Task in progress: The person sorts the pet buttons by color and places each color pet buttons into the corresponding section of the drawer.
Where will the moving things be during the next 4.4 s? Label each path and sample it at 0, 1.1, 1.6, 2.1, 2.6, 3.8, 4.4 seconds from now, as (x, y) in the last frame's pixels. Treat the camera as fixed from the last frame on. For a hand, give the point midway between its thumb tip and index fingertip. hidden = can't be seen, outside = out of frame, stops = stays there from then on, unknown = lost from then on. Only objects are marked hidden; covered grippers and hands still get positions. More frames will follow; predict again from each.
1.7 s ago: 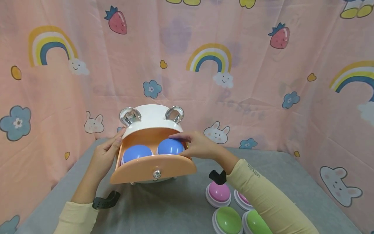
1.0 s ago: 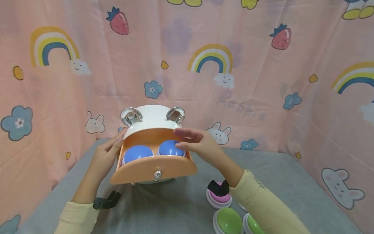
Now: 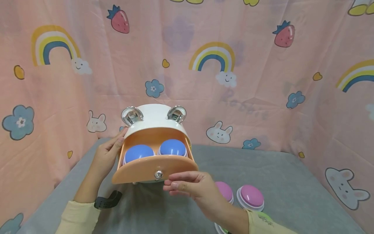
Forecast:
orange drawer: (155, 164) (156, 164) (156, 164) (156, 159) (156, 157) (155, 153) (155, 148)
right hand: (174, 179) (165, 176) (165, 170) (164, 165) (165, 162) (164, 157) (164, 153)

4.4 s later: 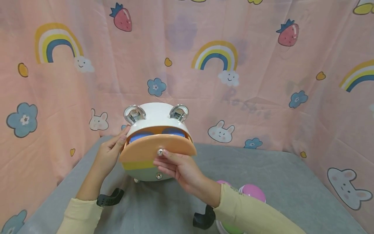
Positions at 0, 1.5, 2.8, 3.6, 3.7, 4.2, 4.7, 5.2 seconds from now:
orange drawer: (158, 147) (158, 140) stops
yellow drawer: (149, 165) (149, 165) (149, 165) (149, 165) (149, 165) (149, 165) (158, 158) (156, 157)
right hand: (166, 152) (166, 143) (164, 142) (169, 145) (172, 149) (168, 165) (165, 159) (163, 159)

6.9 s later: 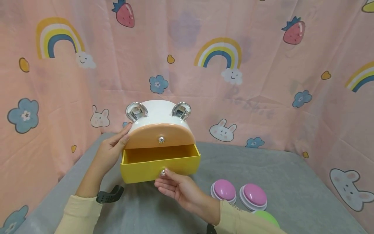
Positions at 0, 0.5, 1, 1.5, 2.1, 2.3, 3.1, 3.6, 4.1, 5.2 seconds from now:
yellow drawer: (160, 164) (161, 167) (161, 168) (162, 168) (161, 172) (161, 174) stops
right hand: (168, 171) (168, 175) (168, 177) (168, 179) (169, 187) (167, 190) (167, 196) (194, 196) (223, 181) (231, 183)

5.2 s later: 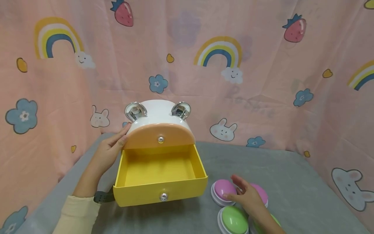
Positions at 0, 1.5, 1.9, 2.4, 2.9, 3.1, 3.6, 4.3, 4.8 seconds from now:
pink pet button: (224, 191) (224, 192) (223, 190) (225, 176) (223, 156) (217, 151) (202, 152) (185, 155) (172, 161)
right hand: (231, 183) (229, 189) (229, 185) (232, 170) (230, 151) (225, 146) (210, 146) (192, 150) (180, 156)

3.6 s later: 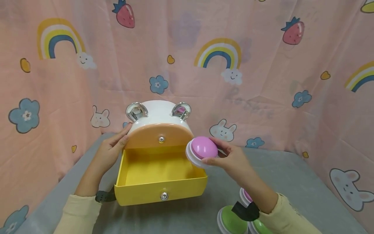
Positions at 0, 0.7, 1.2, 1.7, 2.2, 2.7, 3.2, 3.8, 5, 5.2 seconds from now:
pink pet button: (202, 151) (186, 154) (174, 160) (168, 162) (157, 163) (147, 167) (142, 170) (140, 174) stops
right hand: (210, 146) (192, 150) (181, 155) (175, 158) (163, 158) (153, 164) (146, 168) (146, 170) (155, 159) (167, 157)

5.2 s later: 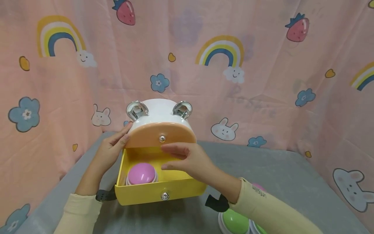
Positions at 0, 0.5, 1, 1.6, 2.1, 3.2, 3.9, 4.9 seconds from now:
pink pet button: (258, 189) (258, 189) (258, 189) (258, 189) (258, 189) (259, 196) (259, 197) (256, 194)
right hand: (167, 156) (205, 159) (244, 165) (262, 176) (265, 181) (263, 189) (261, 192) (260, 184)

